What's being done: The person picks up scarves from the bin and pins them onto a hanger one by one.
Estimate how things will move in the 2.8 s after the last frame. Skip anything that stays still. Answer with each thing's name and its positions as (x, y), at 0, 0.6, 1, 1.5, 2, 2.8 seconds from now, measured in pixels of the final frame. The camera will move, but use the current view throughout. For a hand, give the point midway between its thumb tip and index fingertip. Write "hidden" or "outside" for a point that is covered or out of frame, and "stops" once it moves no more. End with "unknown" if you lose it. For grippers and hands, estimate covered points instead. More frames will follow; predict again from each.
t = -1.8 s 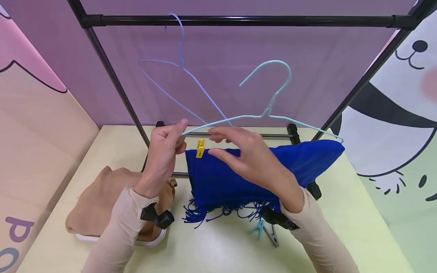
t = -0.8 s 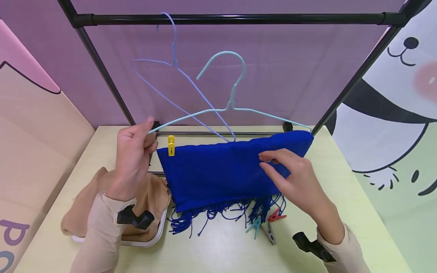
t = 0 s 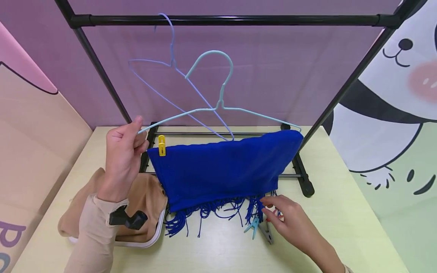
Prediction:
gray clothespin: (267, 234) (264, 231) (267, 232) (271, 231) (276, 222) (281, 195)
right hand: (267, 204) (265, 225) (268, 227) (270, 229) (276, 219) (291, 193)

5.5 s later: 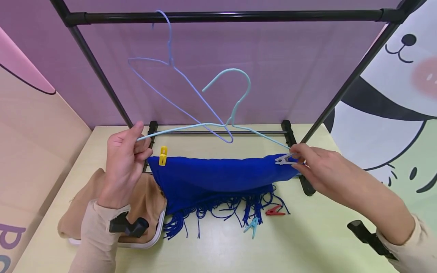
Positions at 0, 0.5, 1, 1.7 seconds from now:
gray clothespin: (284, 160) (292, 164) (294, 163) (299, 163)
right hand: (297, 161) (303, 159) (308, 162) (309, 164)

